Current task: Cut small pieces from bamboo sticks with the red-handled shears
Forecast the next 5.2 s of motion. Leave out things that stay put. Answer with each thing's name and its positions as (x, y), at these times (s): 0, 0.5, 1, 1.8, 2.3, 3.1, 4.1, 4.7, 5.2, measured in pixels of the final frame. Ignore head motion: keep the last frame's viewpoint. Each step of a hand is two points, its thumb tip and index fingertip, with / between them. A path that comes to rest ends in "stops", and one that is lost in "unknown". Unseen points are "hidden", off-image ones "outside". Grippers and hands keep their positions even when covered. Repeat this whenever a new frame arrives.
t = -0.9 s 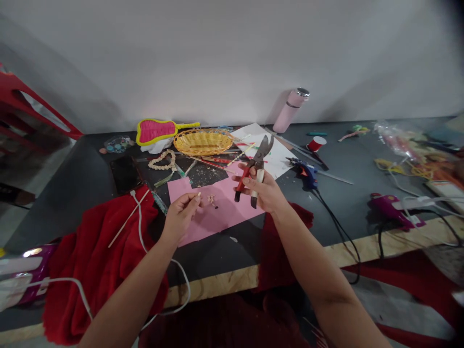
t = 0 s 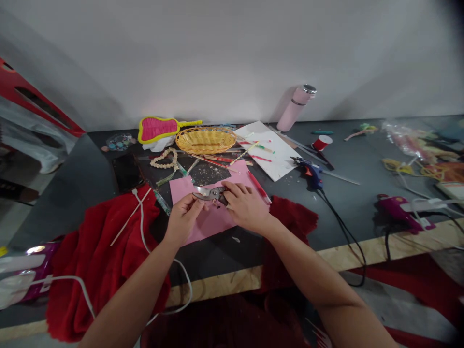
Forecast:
right hand: (228, 205)/(223, 196) (227, 207)/(217, 185) (229, 204)/(218, 185) (224, 206)/(219, 199) (226, 206)/(220, 197) (227, 204)/(216, 188) (224, 205)/(219, 193) (228, 204)/(219, 186) (230, 206)/(217, 186)

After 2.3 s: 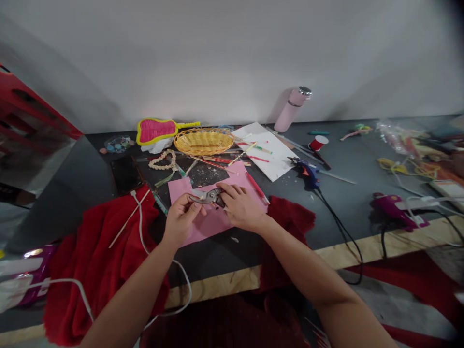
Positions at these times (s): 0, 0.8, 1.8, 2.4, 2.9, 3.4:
right hand: (225, 206)/(219, 198) (225, 205)/(215, 188) (223, 206)/(218, 193) (227, 204)/(217, 186) stops

